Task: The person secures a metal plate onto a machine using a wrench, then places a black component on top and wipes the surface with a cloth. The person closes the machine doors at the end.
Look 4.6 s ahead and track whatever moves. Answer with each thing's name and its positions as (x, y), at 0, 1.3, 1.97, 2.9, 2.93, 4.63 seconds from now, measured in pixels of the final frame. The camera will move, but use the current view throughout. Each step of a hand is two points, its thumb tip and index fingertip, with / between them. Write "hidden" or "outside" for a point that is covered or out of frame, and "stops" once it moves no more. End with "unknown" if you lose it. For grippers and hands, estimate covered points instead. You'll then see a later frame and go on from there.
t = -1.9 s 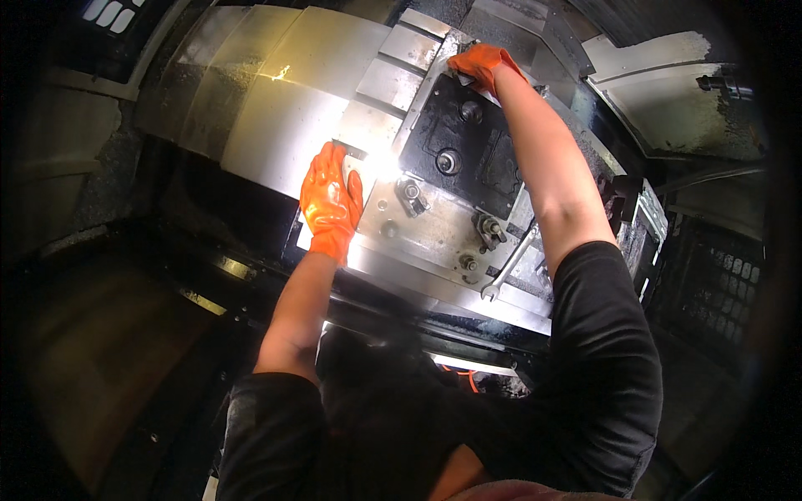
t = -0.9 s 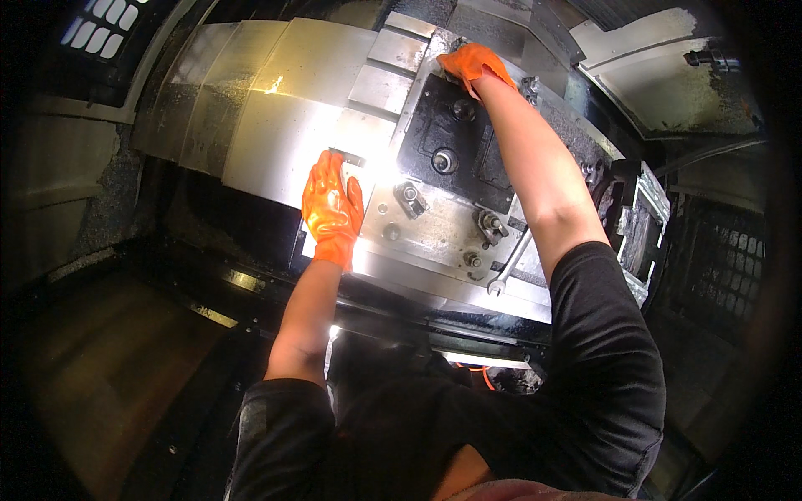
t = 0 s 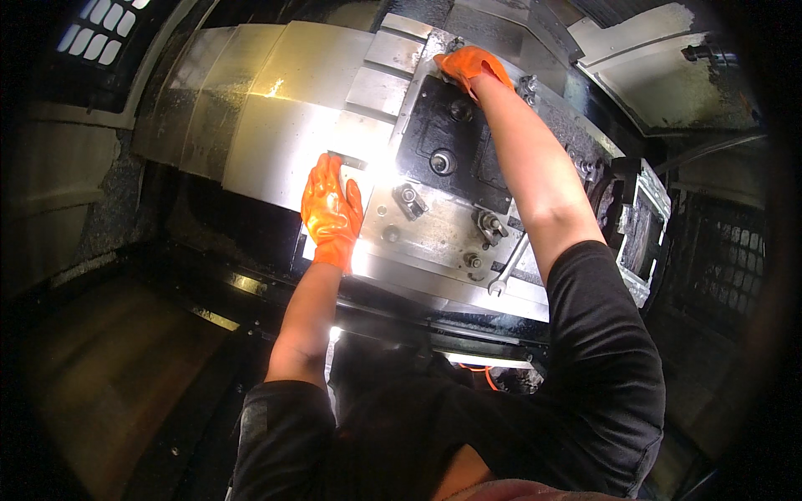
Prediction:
right hand: (436, 58)/(455, 64) (465, 80)/(462, 68) (437, 59)/(458, 67) (440, 62)/(453, 75) (440, 61)/(454, 75) (436, 159)/(445, 171)

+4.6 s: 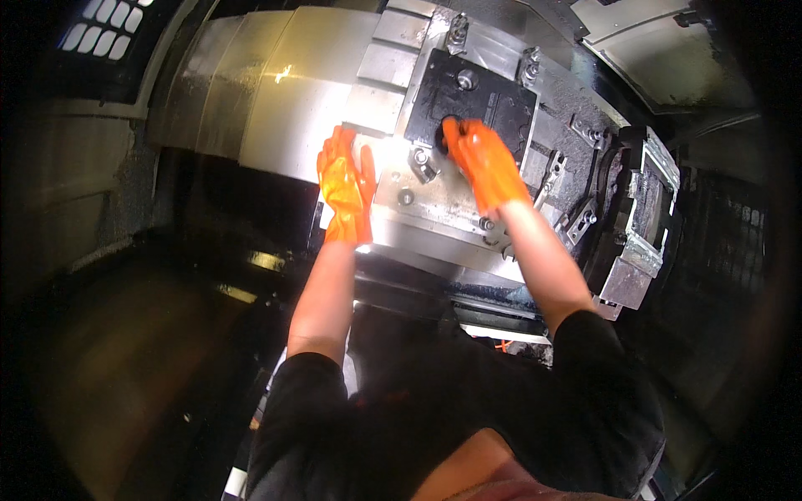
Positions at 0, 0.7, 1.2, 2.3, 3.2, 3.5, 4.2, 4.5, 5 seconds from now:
left hand: (369, 150)/(355, 135) (414, 177)/(400, 155) (427, 175)/(406, 155) (425, 171)/(408, 150) (429, 177)/(408, 152) (472, 187)/(467, 185) (476, 186)/(471, 188) (474, 197)/(467, 183) (489, 193)/(483, 194)
right hand: (447, 126)/(457, 138) (427, 174)/(429, 152) (433, 162)/(433, 174) (413, 152)/(440, 160) (420, 154)/(438, 154) (518, 175)/(516, 186) (483, 192)/(482, 195) (489, 189)/(484, 195) (488, 179)/(501, 182)

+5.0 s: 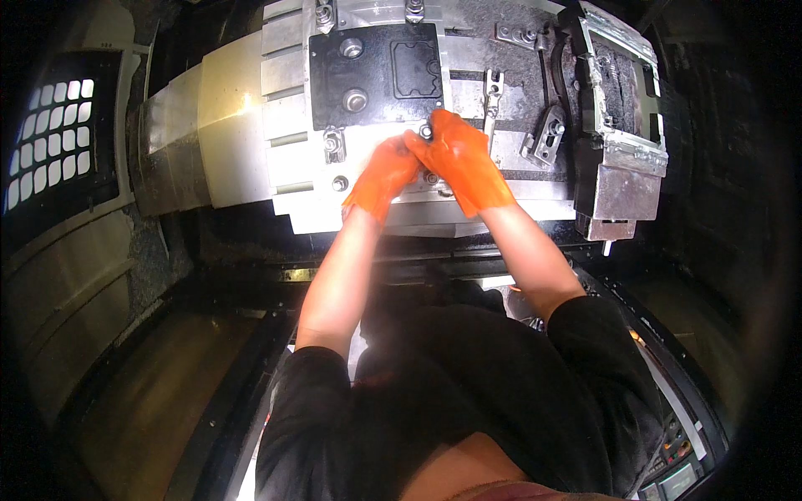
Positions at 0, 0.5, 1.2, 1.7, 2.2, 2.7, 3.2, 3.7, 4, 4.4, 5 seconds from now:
steel strap clamp with nut: (426, 134) (429, 139) (427, 139) (428, 139) (430, 138) (430, 137) (421, 129) (413, 124) hidden hidden hidden
left hand: (428, 144)/(427, 147) (427, 144)/(424, 148) (422, 146)/(410, 140) (425, 145)/(415, 142) (426, 140)/(419, 148) (429, 143)/(419, 142) (422, 143)/(426, 148) (426, 142)/(428, 148) (431, 139)/(428, 148) (430, 137)/(426, 156) (334, 229)/(339, 230)
right hand: (416, 133)/(436, 128) (435, 140)/(436, 147) (434, 134)/(431, 144) (435, 134)/(434, 143) (437, 134)/(437, 145) (439, 133)/(439, 146) (421, 141)/(443, 130) (418, 145)/(440, 140) (421, 138)/(441, 134) (416, 120)/(442, 132) (419, 120)/(441, 128)

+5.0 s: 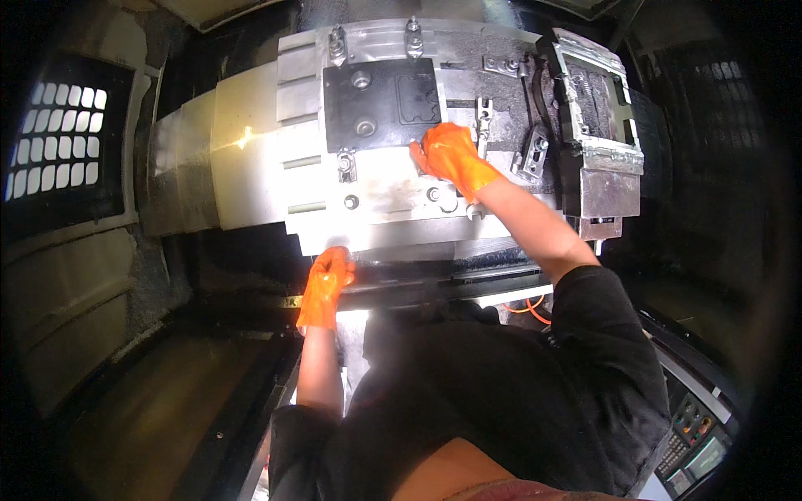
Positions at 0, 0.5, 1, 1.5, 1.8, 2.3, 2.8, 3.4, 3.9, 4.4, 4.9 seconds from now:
steel open-end wrench: (482, 147) (487, 158) (545, 239) (391, 233) (411, 238) (412, 232) (415, 234) (440, 211) (466, 106) (455, 97) (458, 88)
left hand: (341, 251)/(345, 253) (389, 236)/(390, 229) (466, 214)/(469, 205) (385, 253)/(402, 263) (402, 255)/(418, 267) (399, 249)/(417, 265) (400, 252)/(417, 268) (424, 240)/(436, 250) (294, 182)/(277, 178) (278, 186)/(283, 188) (277, 188)/(283, 188)
right hand: (418, 146)/(438, 153) (469, 188)/(473, 190) (559, 211)/(539, 227) (494, 214)/(468, 230) (503, 212)/(478, 225) (502, 214)/(476, 228) (497, 212)/(473, 225) (445, 212)/(424, 218) (463, 105)/(459, 123) (453, 98)/(447, 114) (454, 87)/(454, 104)

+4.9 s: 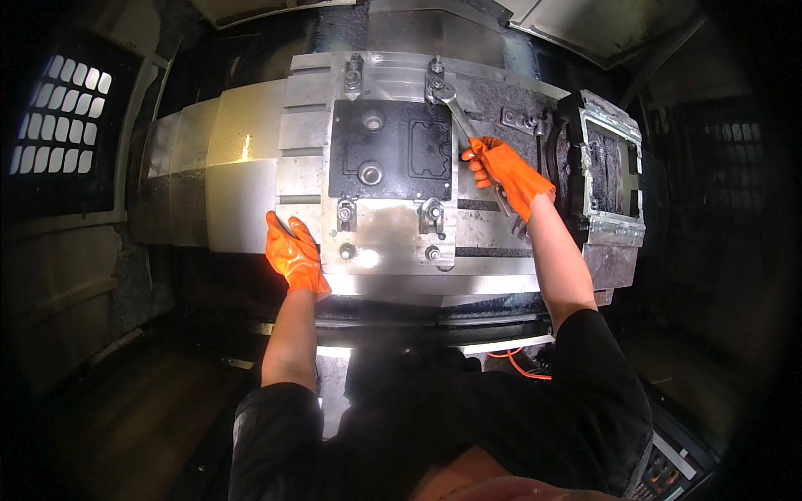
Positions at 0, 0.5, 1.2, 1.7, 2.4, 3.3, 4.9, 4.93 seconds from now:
steel open-end wrench: (477, 148) (432, 142) (432, 243) (420, 225) (351, 284) (418, 121) (475, 265) (477, 266)
left hand: (273, 217)/(278, 217) (295, 220)/(283, 220) (297, 215)/(277, 212) (300, 214)/(280, 211) (300, 214)/(284, 214) (297, 217)/(279, 214) (287, 207)/(287, 218) (287, 207)/(286, 218)
right hand: (470, 138)/(467, 156) (426, 132)/(413, 145) (440, 250)/(437, 242) (422, 234)/(423, 218) (347, 285)/(335, 309) (417, 116)/(428, 147) (483, 275)/(479, 299) (487, 274)/(481, 298)

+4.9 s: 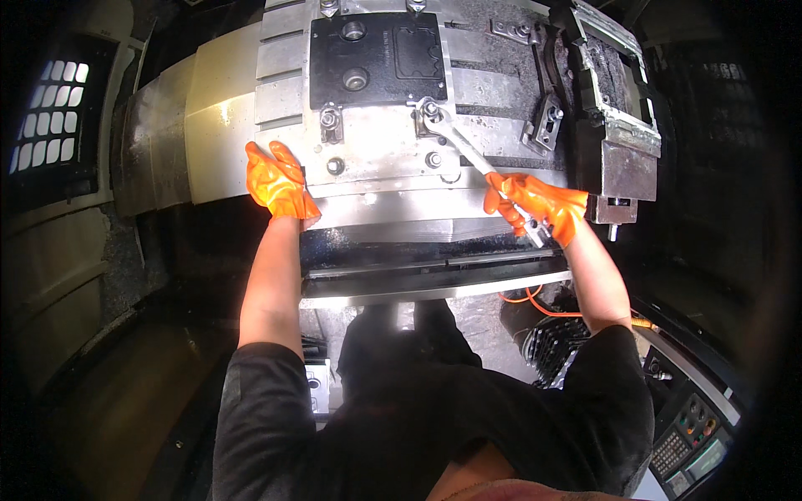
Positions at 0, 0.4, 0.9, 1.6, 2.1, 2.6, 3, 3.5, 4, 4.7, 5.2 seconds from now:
steel open-end wrench: (486, 170) (502, 140) (419, 191) (389, 52) (374, 41) (390, 38) (375, 50) (452, 202) (491, 174) (480, 173) (437, 190)
left hand: (268, 139)/(269, 153) (271, 141)/(265, 149) (283, 150)/(265, 155) (274, 143)/(269, 151) (279, 147)/(263, 152) (280, 148)/(258, 149) (286, 147)/(262, 146) (281, 144)/(267, 152) (277, 143)/(260, 150) (283, 136)/(267, 148) (280, 144)/(266, 151)
right hand: (499, 174)/(496, 212) (508, 142)/(527, 176) (422, 194)/(398, 218) (387, 51)/(385, 87) (377, 38)/(379, 70) (400, 35)/(402, 74) (383, 49)/(377, 87) (468, 217)/(450, 253) (510, 184)/(505, 221) (500, 190)/(494, 219) (461, 206)/(464, 235)

